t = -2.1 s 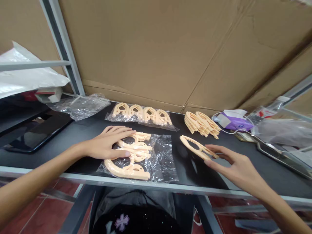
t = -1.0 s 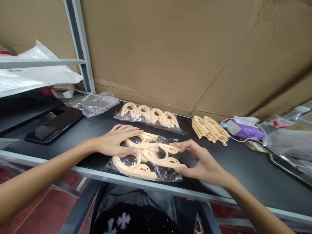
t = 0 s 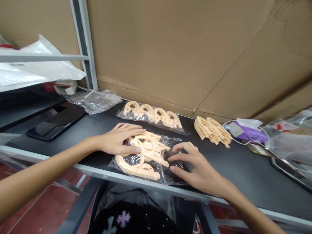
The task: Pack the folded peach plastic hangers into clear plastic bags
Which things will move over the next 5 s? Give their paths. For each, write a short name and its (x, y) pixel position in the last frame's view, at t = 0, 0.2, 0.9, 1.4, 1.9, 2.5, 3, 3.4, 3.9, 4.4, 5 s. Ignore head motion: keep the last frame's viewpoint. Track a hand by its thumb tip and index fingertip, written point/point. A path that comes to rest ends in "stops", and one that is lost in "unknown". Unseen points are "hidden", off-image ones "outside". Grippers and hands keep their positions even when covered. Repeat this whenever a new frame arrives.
folded peach plastic hanger: (150, 148) (150, 147) (142, 141) (141, 141) (141, 141) (141, 149) (147, 151) (157, 168) (152, 180) (154, 179) (153, 165)
clear plastic bag of peach hangers: (147, 159) (147, 159) (144, 153) (143, 152) (145, 151) (149, 162) (156, 163) (167, 177) (163, 183) (165, 181) (162, 167)
right hand: (170, 166)/(167, 164) (169, 168)/(168, 165) (159, 149)/(157, 154) (158, 145)/(153, 146) (177, 141)/(175, 138) (181, 150)/(177, 150) (186, 151)/(186, 156) (196, 155)/(196, 162) (183, 151)/(186, 156) (184, 153)/(185, 157) (189, 144)/(190, 137)

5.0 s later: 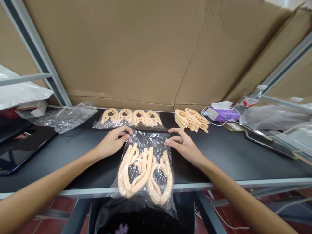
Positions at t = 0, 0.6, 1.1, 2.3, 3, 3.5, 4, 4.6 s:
folded peach plastic hanger: (135, 170) (135, 169) (134, 170) (132, 178) hidden hidden hidden hidden
clear plastic bag of peach hangers: (145, 170) (145, 170) (145, 174) (144, 181) (196, 159) (195, 158) (190, 165) (173, 166)
left hand: (132, 134)/(131, 136) (134, 137)/(132, 131) (127, 140)/(131, 140) (137, 147)/(135, 146) (134, 143)/(137, 138) (136, 146)/(138, 143) stops
right hand: (166, 141)/(168, 134) (167, 142)/(168, 136) (173, 146)/(169, 146) (157, 151)/(159, 155) (215, 156)/(216, 158) (222, 160)/(221, 162) (205, 158)/(194, 150) (190, 167)/(180, 157)

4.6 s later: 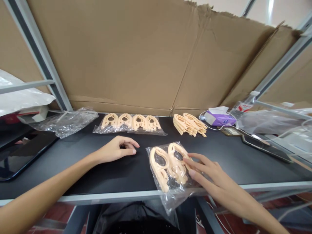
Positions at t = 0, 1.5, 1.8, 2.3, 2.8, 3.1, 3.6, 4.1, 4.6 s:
clear plastic bag of peach hangers: (173, 170) (180, 165) (186, 165) (191, 168) (151, 168) (103, 161) (103, 152) (112, 155) (115, 154)
left hand: (137, 152)/(139, 149) (142, 147)/(147, 144) (156, 140)/(159, 132) (156, 138)/(157, 132) (137, 127)/(143, 123) (97, 138)/(102, 129) (123, 132)/(124, 124) (127, 132)/(127, 121) (70, 127)/(72, 123)
right hand: (190, 171)/(180, 162) (183, 211)/(176, 170) (190, 192)/(183, 169) (203, 185)/(190, 173) (157, 198)/(148, 175) (99, 186)/(100, 168) (132, 140)/(130, 131) (151, 125)/(149, 122) (159, 128)/(156, 126)

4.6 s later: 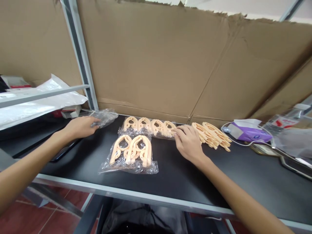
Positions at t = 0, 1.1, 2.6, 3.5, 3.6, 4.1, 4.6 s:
clear plastic bag: (100, 118) (189, 161) (199, 169) (192, 170) (193, 170) (187, 173) (186, 169)
left hand: (98, 124)/(99, 120) (180, 168)/(186, 174) (171, 164)/(160, 171) (167, 150)/(163, 148) (176, 148)/(172, 147) (166, 155)/(180, 158) (161, 150)/(175, 155)
right hand: (176, 134)/(173, 131) (204, 170)/(193, 162) (228, 215)/outside (244, 207)/(237, 211) (232, 194)/(224, 187) (221, 147)/(217, 150) (204, 136)/(206, 139)

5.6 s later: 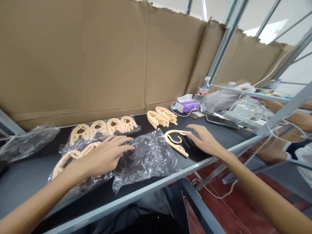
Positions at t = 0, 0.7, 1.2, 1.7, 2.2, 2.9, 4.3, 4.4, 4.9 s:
folded peach plastic hanger: (177, 141) (184, 148) (190, 157) (187, 147) (186, 147) (186, 149) (184, 146) (182, 145) (181, 144)
left hand: (121, 152)/(134, 150) (160, 159)/(162, 154) (168, 161)/(170, 155) (166, 163)/(169, 154) (168, 166)/(169, 157) (168, 166)/(169, 156) (172, 164)/(176, 155) (171, 165)/(175, 157) (170, 167)/(173, 158)
right hand: (187, 134)/(185, 130) (189, 157)/(188, 144) (196, 161)/(193, 154) (195, 140)/(189, 141) (188, 148)/(185, 144) (185, 149)/(189, 147) (183, 155)/(184, 135) (182, 153)/(183, 135) (181, 150)/(181, 139)

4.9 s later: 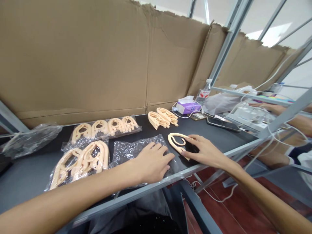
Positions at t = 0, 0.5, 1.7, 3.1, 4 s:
clear plastic bag: (144, 161) (144, 162) (146, 165) (145, 163) (153, 182)
folded peach plastic hanger: (180, 144) (180, 142) (184, 151) (164, 155) (153, 159)
left hand: (169, 167)/(173, 158) (169, 168)/(173, 159) (151, 157)/(165, 157) (165, 150)/(165, 154) (131, 206)/(131, 152)
right hand: (181, 151)/(181, 140) (184, 147)/(182, 143) (196, 160)/(185, 151) (176, 162)/(167, 158) (167, 168)/(163, 152)

